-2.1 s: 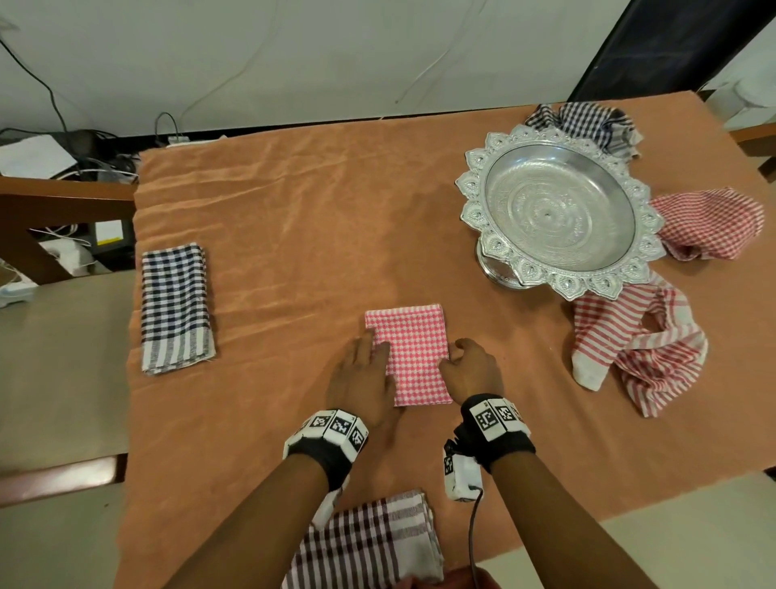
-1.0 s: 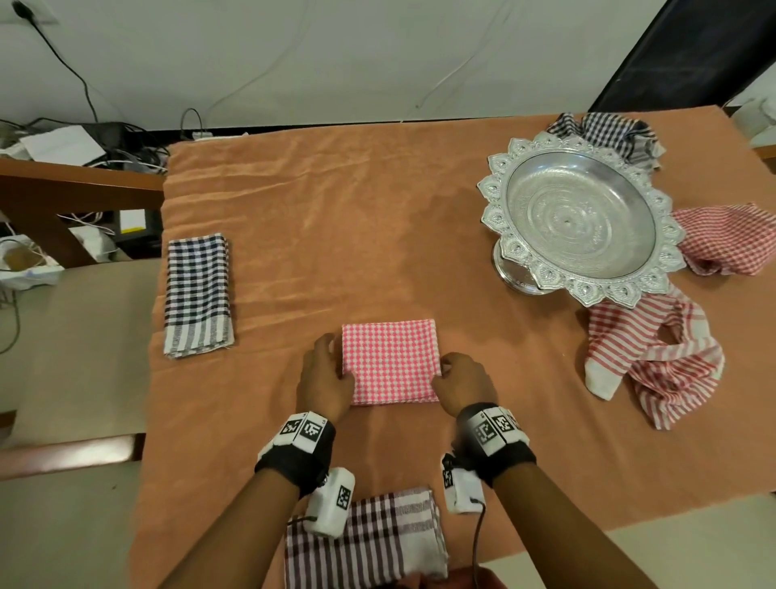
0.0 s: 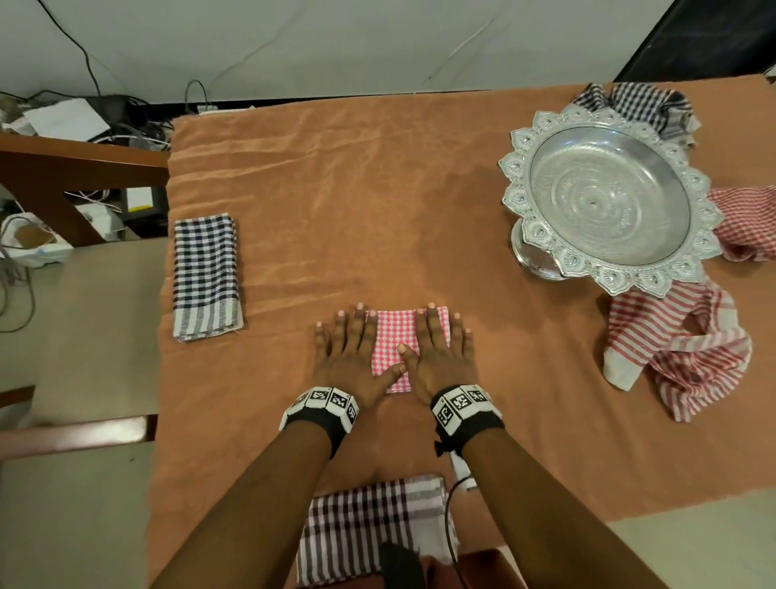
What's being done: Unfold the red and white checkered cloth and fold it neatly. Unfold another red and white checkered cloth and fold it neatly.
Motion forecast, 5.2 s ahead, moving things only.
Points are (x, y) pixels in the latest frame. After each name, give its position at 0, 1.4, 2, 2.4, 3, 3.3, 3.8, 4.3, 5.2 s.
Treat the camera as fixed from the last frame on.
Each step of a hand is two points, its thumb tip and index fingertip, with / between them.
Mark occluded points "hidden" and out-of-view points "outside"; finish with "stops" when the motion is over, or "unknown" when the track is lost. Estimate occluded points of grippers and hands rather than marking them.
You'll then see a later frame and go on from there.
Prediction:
pinkish-red fine gingham cloth: (399, 350) (346, 233) (319, 121) stops
red and white checkered cloth with striped border: (678, 346) (678, 346) (678, 346) (678, 346) (678, 346) (678, 346) (678, 346) (678, 346) (714, 375)
left hand: (400, 362)/(368, 312) (302, 240)/(295, 206) (287, 133)/(281, 111) (285, 133)/(274, 122) (365, 317)/(376, 307) (424, 423)/(438, 412) (533, 479)/(541, 456) (665, 418)/(652, 383) (742, 430)/(725, 416)
right hand: (404, 345)/(422, 312) (387, 240)/(390, 213) (360, 126)/(361, 110) (352, 123)/(362, 114) (373, 309)/(370, 292) (427, 410)/(422, 381) (528, 465)/(525, 433) (679, 435)/(666, 412) (772, 391)/(751, 355)

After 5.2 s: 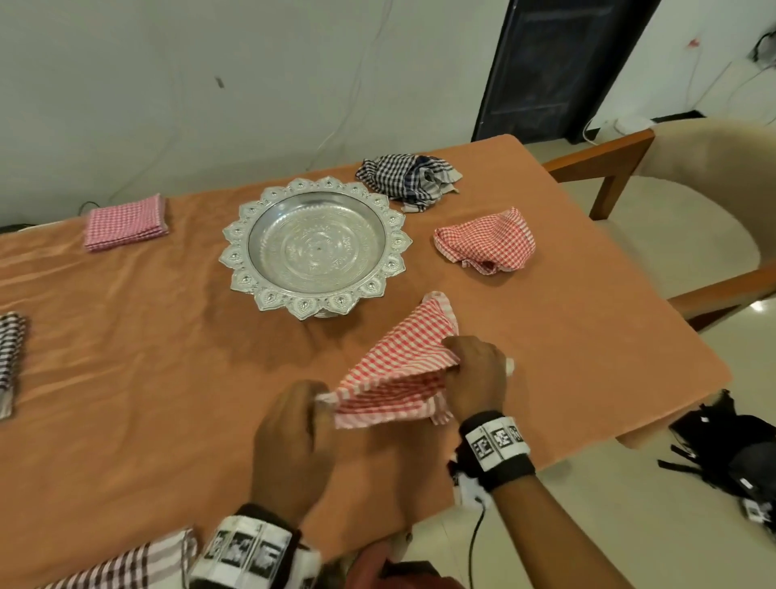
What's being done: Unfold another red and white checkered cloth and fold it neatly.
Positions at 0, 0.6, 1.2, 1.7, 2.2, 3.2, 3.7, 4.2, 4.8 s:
red and white checkered cloth with striped border: (404, 370) (285, 376) (400, 374) (472, 373) (455, 357) (435, 370) (435, 375) (434, 387) (441, 395)
left hand: (321, 408)/(330, 400) outside unknown
right hand: (454, 375)/(441, 348) (543, 289)/(534, 267) unknown

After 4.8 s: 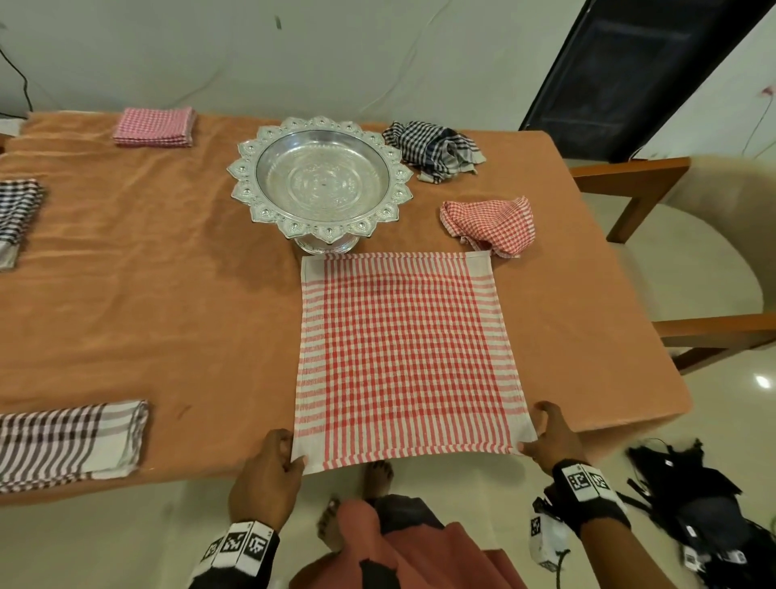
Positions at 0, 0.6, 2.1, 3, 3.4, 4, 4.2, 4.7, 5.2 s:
left hand: (303, 454)/(293, 438) (340, 357)/(334, 342) (361, 286)/(333, 267) (359, 319)/(337, 296) (391, 347)/(376, 320) (367, 358)/(346, 334) (380, 398)/(364, 365) (351, 417)/(336, 387) (332, 423)/(324, 394)
right hand: (519, 447)/(539, 408) (482, 341)/(486, 327) (445, 276)/(459, 256) (454, 312)/(468, 289) (390, 339)/(389, 315) (450, 343)/(465, 321) (379, 375)/(385, 346) (449, 403)/(462, 375) (507, 394)/(524, 376)

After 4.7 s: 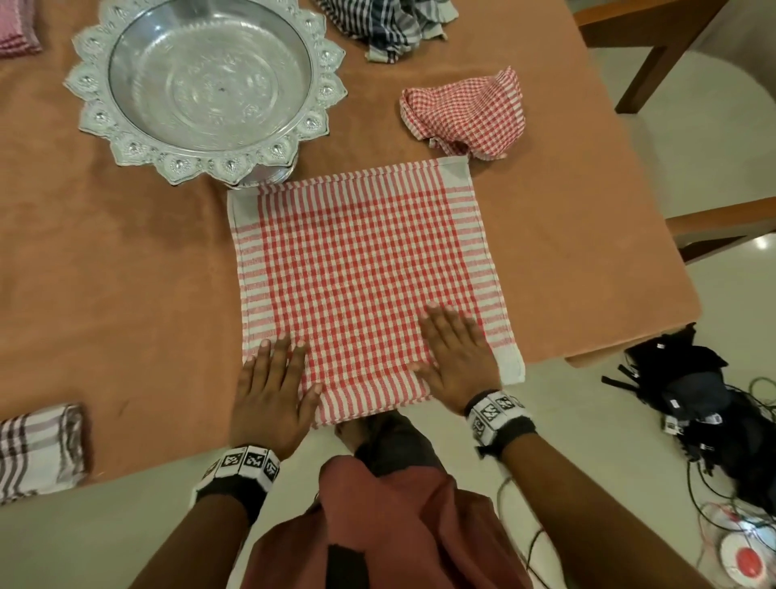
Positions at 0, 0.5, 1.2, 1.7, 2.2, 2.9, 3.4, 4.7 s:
red and white checkered cloth with striped border: (366, 288) (366, 288) (372, 295) (369, 302) (380, 370) (378, 302) (374, 282) (379, 282)
left hand: (316, 385)/(298, 351) (295, 396)/(283, 362) (265, 414)/(260, 429) (247, 433)/(255, 430) (247, 532)/(249, 520) (225, 277)/(225, 272) (238, 240)/(233, 240) (321, 234)/(320, 232)
right hand: (426, 354)/(442, 316) (493, 334)/(512, 309) (507, 358)/(511, 373) (525, 371)/(528, 370) (568, 448)/(563, 437) (504, 237)/(502, 229) (479, 205)/(475, 204) (412, 216)/(412, 212)

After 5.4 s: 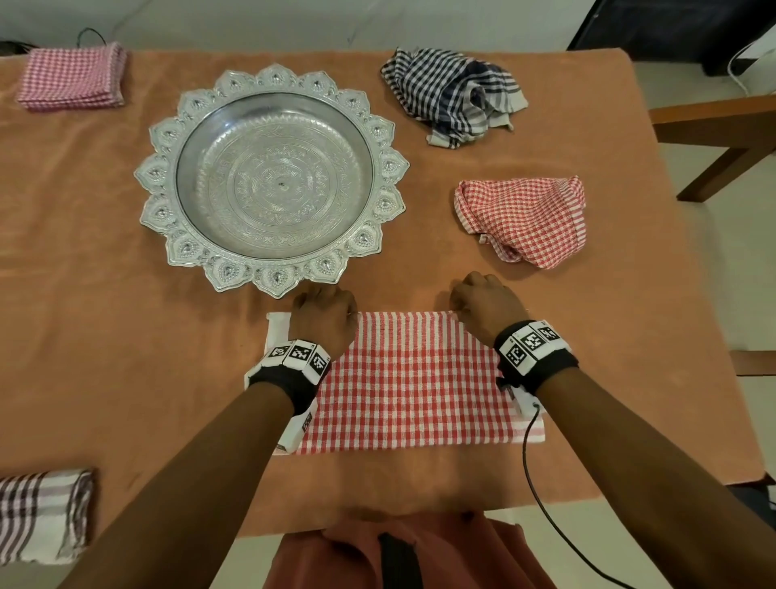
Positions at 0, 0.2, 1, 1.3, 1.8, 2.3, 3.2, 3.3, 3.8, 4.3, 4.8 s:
red and white checkered cloth with striped border: (405, 380) (397, 381) (397, 381) (397, 381) (397, 381) (397, 381) (397, 381) (397, 381) (396, 382) (411, 387) (422, 378)
left hand: (351, 316)/(348, 316) (356, 320)/(356, 306) (325, 352)/(306, 318) (331, 349)/(308, 316) (360, 423)/(346, 374) (323, 417)/(302, 376) (317, 473)/(299, 425) (317, 472)/(299, 425) (285, 440)/(265, 409) (324, 434)/(330, 408) (404, 434)/(406, 431)
right hand: (456, 312)/(453, 305) (446, 309)/(445, 295) (468, 348)/(483, 307) (446, 332)/(464, 300) (336, 424)/(353, 375) (467, 422)/(492, 375) (484, 476)/(510, 426) (495, 480)/(522, 427) (432, 408)/(444, 383) (324, 354)/(354, 326) (427, 349)/(436, 326)

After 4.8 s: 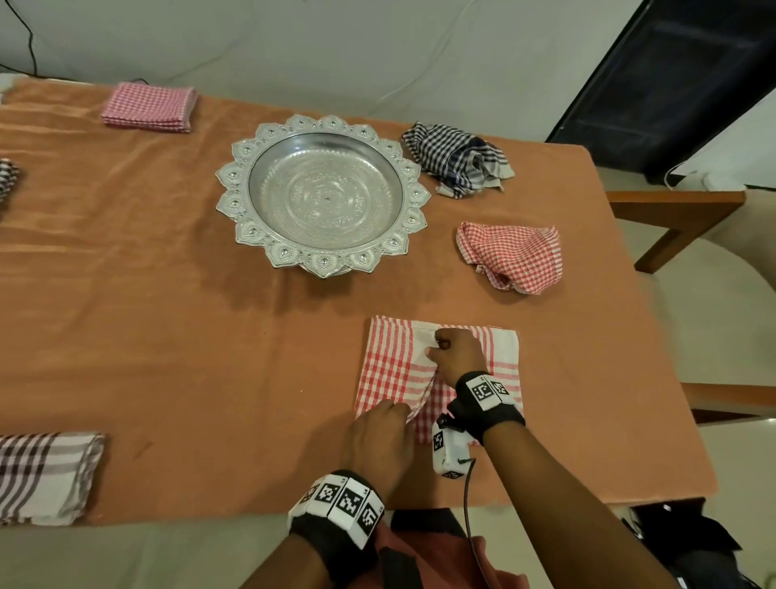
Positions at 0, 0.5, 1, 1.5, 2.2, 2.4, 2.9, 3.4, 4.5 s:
red and white checkered cloth with striped border: (424, 379) (454, 381) (459, 380) (464, 383) (462, 372) stops
left hand: (411, 415)/(412, 417) (509, 420)/(507, 421) (541, 432)/(528, 428) (434, 422)/(426, 434) (415, 381)/(398, 364) (414, 393)/(401, 376) (453, 363)/(443, 314) (435, 356)/(410, 318) (448, 393)/(423, 354)
right hand: (431, 350)/(439, 334) (504, 352)/(502, 334) (510, 352)/(510, 322) (494, 343)/(488, 319) (504, 412)/(513, 381) (506, 412)/(513, 379) (425, 329)/(427, 308) (465, 348)/(475, 321) (486, 397)/(498, 366)

